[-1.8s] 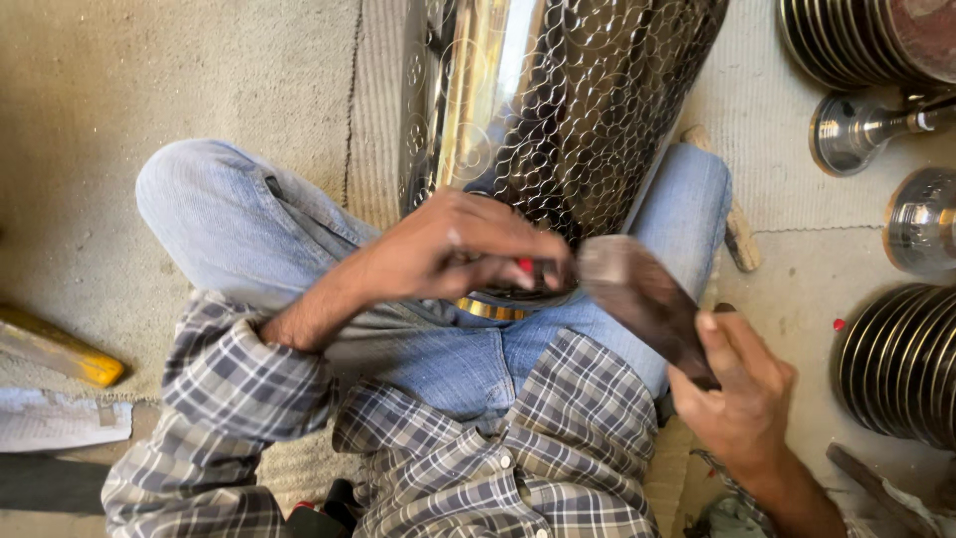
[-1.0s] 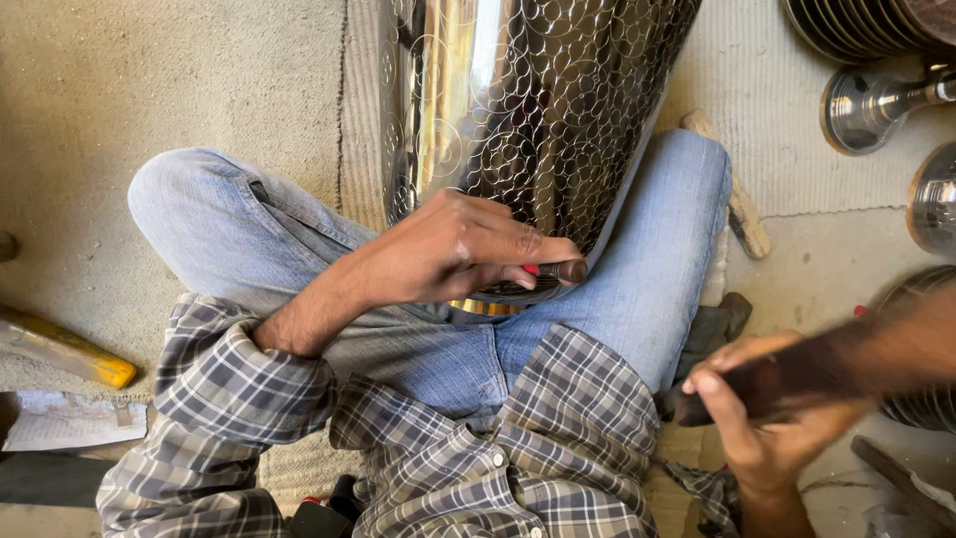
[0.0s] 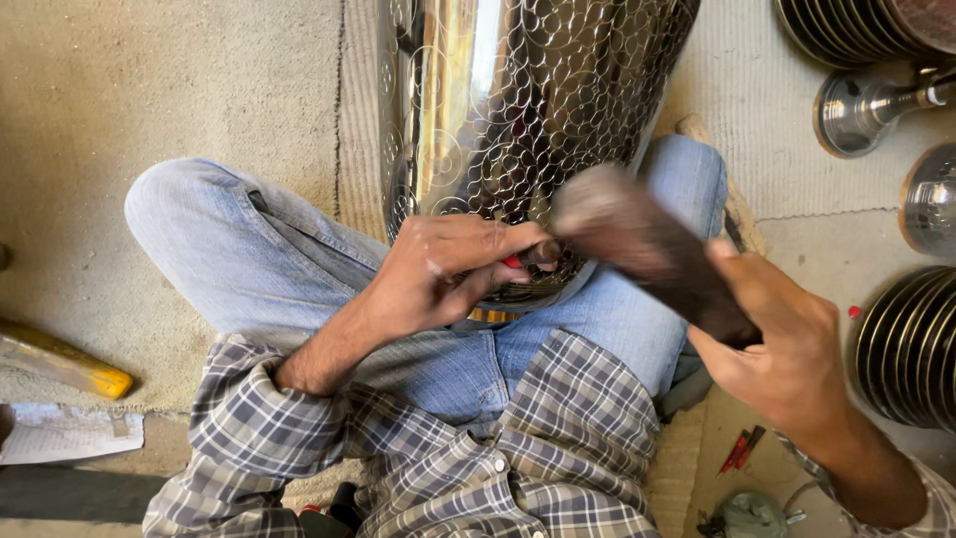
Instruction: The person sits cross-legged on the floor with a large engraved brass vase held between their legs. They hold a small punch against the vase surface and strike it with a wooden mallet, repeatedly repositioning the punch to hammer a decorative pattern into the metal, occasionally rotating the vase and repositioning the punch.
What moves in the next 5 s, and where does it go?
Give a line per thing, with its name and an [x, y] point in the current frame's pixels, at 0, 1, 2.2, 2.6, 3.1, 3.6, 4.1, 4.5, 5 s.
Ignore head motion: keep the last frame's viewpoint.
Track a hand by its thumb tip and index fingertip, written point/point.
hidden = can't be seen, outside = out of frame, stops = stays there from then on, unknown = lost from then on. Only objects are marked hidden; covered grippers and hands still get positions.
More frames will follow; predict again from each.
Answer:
small metal punch with red band: [518, 260] [461, 247] hidden [543, 297] [563, 300] [560, 303] [569, 292] [566, 295] [536, 257]
dark wooden mallet bar: [660, 262] [616, 244] [654, 275] [671, 324] [787, 364] [722, 359] [717, 341] [683, 350] [755, 242]
left hand: [514, 276]/[538, 236] [486, 261]/[449, 229] [514, 277]/[534, 245] [505, 276]/[568, 277] [543, 314]/[601, 296] [529, 307]/[599, 297] [561, 299]/[614, 287] [561, 303]/[617, 298] [513, 253]/[553, 230]
right hand: [693, 316]/[719, 244] [704, 279]/[681, 221] [718, 318]/[715, 248] [692, 336]/[738, 315] [690, 362]/[769, 337] [679, 348]/[734, 342] [679, 353]/[759, 332] [688, 352]/[725, 343] [699, 301]/[775, 229]

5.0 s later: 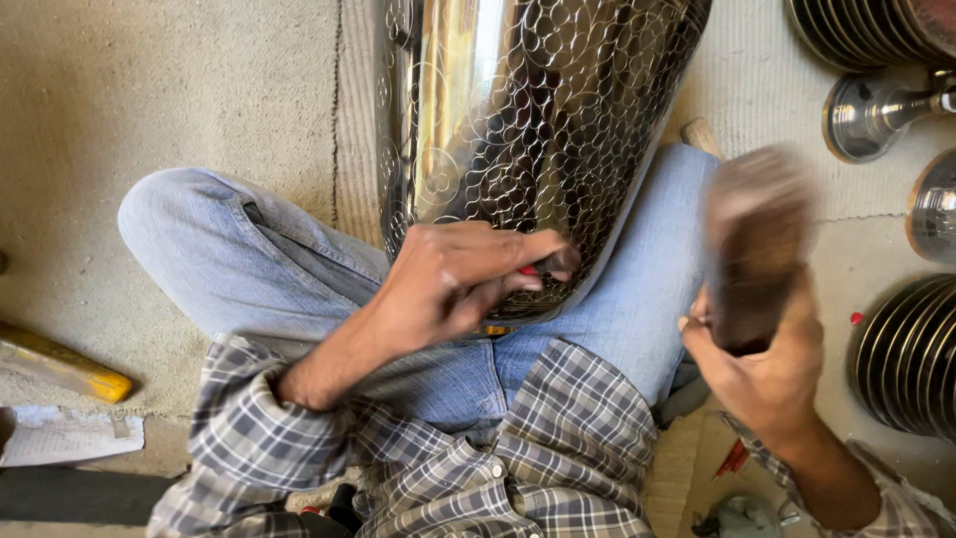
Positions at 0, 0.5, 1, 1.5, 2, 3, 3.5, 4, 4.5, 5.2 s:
small metal punch with red band: [535, 269] [533, 269] [484, 262] [483, 267] hidden hidden [526, 248] [557, 290] [569, 319] [567, 313]
dark wooden mallet bar: [754, 257] [857, 206] [661, 148] [576, 206] [564, 246] [575, 232] [786, 249] [846, 412] [766, 428] [683, 365]
left hand: [512, 264]/[552, 243] [504, 278]/[542, 241] [501, 268]/[504, 230] [500, 273]/[500, 261] [484, 282]/[464, 269] [497, 274]/[478, 266] [537, 262]/[551, 216] [524, 284]/[589, 272] [551, 321]/[605, 325] [556, 316]/[612, 319]
right hand: [697, 312]/[774, 246] [712, 271]/[821, 198] [708, 259]/[740, 132] [710, 261]/[670, 182] [736, 252]/[585, 201] [744, 244]/[598, 193] [717, 360]/[764, 279] [748, 394]/[932, 383] [680, 375]/[700, 370] [699, 375]/[743, 368]

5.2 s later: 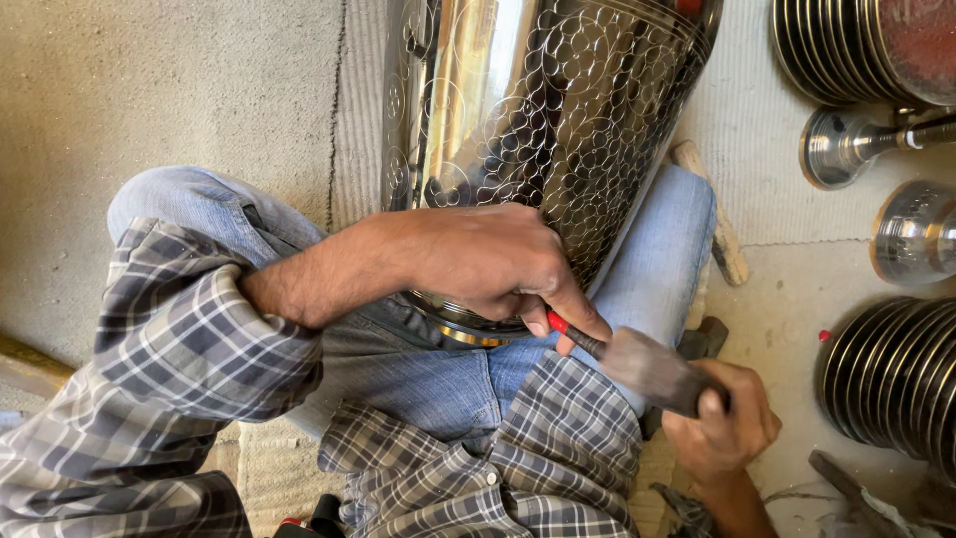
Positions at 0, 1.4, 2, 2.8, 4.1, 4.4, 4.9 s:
small metal punch with red band: [562, 324] hidden [520, 262] [555, 312] [550, 276] [547, 303] [351, 43]
dark wooden mallet bar: [666, 377] [551, 250] [735, 273] [699, 364] [673, 322] [777, 395] [744, 306]
left hand: [550, 327]/[605, 332] [474, 273]/[454, 254] [527, 286]/[542, 235] [528, 294]/[593, 306] [539, 300]/[593, 273] [518, 300]/[590, 298] [388, 70]/[371, 16]
right hand: [681, 387]/[724, 382] [715, 271]/[571, 223] [730, 321]/[809, 268] [689, 355]/[754, 357] [669, 353]/[718, 327] [675, 367]/[713, 355] [655, 342]/[737, 294]

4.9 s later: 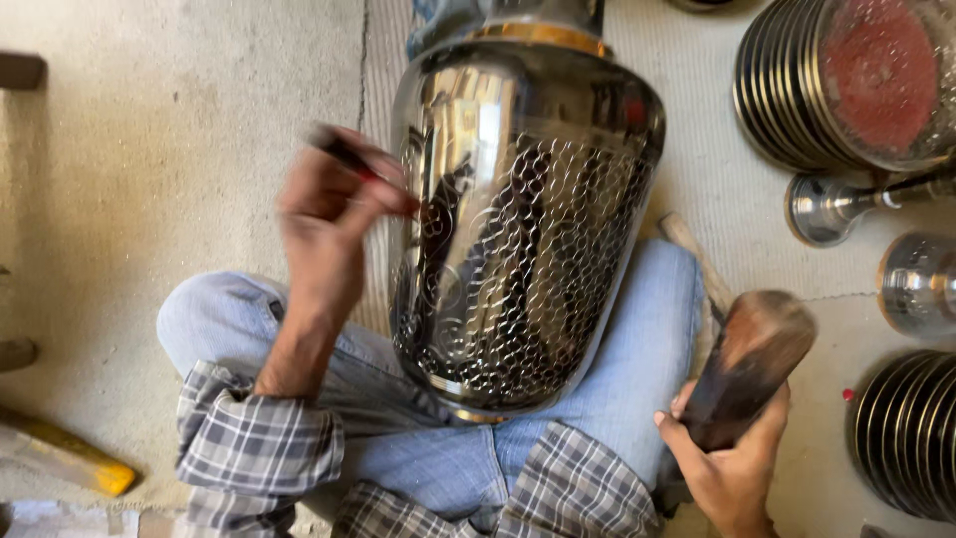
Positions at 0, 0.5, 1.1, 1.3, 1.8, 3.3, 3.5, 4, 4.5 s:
dark wooden mallet bar: [744, 374] [686, 343] [688, 343] [692, 349] [708, 363] [660, 465] [654, 469] [645, 486] [662, 496]
left hand: [393, 189]/[378, 151] [372, 168]/[351, 134] [374, 170]/[354, 136] [379, 167]/[361, 132] [375, 171]/[360, 130] [370, 178]/[358, 142] stops
right hand: [662, 412]/[734, 362] [651, 375]/[690, 312] [653, 369]/[690, 315] [652, 364]/[687, 315] [655, 372]/[694, 324] [650, 444]/[675, 395] [652, 449]/[672, 401] [645, 483]/[659, 440] [720, 476]/[740, 454]

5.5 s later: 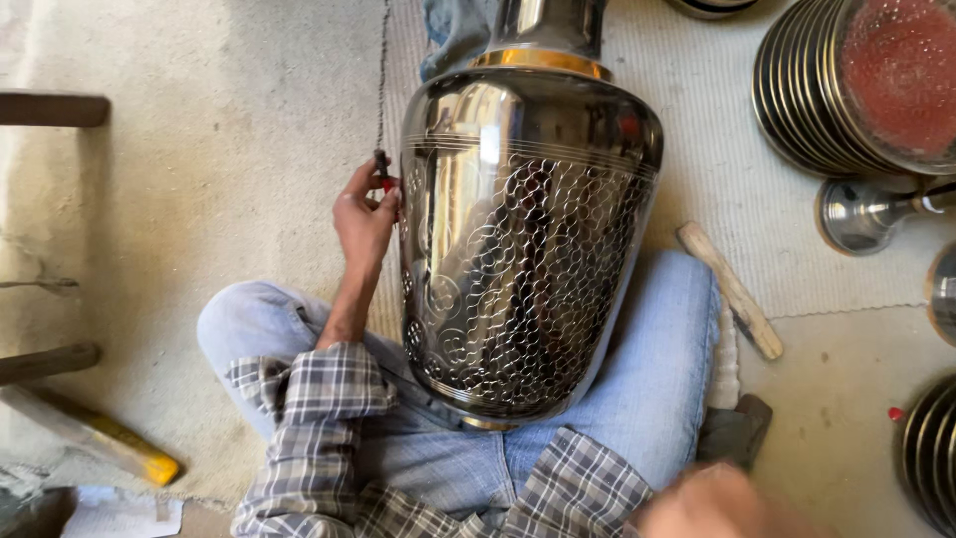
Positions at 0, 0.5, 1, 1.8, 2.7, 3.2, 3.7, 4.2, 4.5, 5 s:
large engraved brass vase: [523, 224] [523, 224] [523, 224] [523, 224] [526, 227] [521, 225] [512, 223] [500, 227] [497, 225] [491, 220]
small metal punch with red band: [385, 176] [329, 168] [329, 157] [367, 126] [399, 193] [387, 199] [374, 194] [367, 220] [366, 219] [329, 246]
left hand: [398, 186]/[384, 149] [360, 175]/[361, 160] [356, 154]/[355, 140] [354, 145]/[366, 108] [425, 198]/[432, 199] [406, 203]/[410, 209] [395, 205]/[401, 187] [363, 227]/[381, 195] [364, 224]/[378, 188] [342, 226]/[350, 200]
right hand: [654, 523]/[630, 448] [253, 389]/[250, 345] [185, 366]/[179, 360] [450, 338]/[415, 278] [689, 182]/[682, 143] [691, 181]/[680, 144] [681, 185]/[656, 159] [596, 216]/[581, 200] [585, 226]/[573, 205] [591, 216]/[586, 182]

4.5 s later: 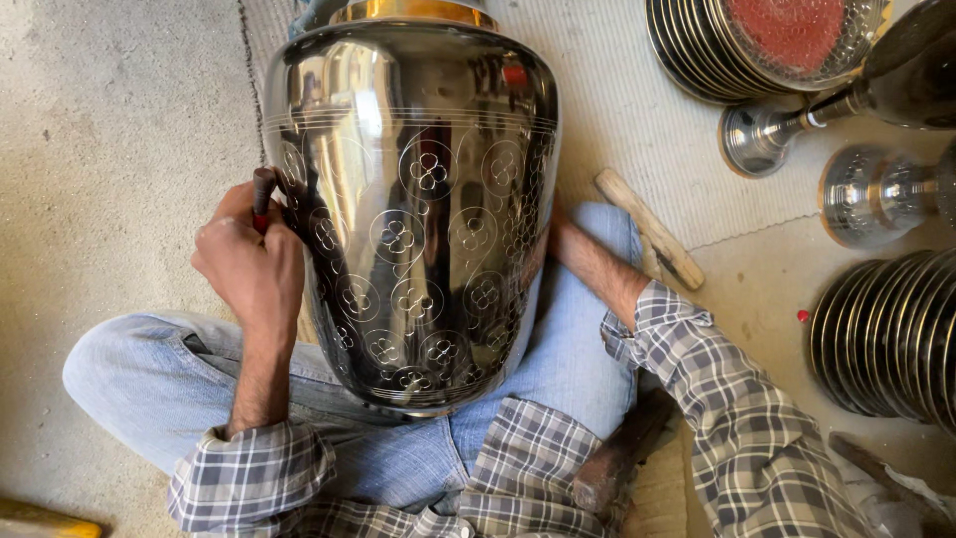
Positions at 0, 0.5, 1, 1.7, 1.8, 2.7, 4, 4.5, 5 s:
large engraved brass vase: [414, 194] [409, 190] [409, 193] [409, 193] [409, 193] [409, 193] [375, 220] [370, 224] [411, 167]
small metal punch with red band: [261, 209] [218, 248] [204, 363] [412, 154] [438, 132] [522, 115] [172, 137] [169, 130] [432, 76]
dark wooden mallet bar: [624, 453] [624, 453] [624, 453] [601, 451] [597, 455] [728, 159] [560, 173] [630, 142] [732, 163]
left hand: [261, 216]/[268, 172] [229, 223]/[234, 190] [247, 349]/[234, 364] [441, 174]/[402, 108] [460, 149]/[436, 83] [518, 143]/[553, 60] [199, 146]/[148, 101] [188, 130]/[136, 87] [454, 107]/[441, 4]
right hand: [512, 182]/[497, 161] [517, 170]/[506, 136] [691, 329]/[683, 327] [650, 435]/[622, 400] [640, 445]/[607, 409] [615, 290]/[639, 249] [522, 246]/[521, 205] [560, 248]/[579, 203] [620, 303]/[659, 245]

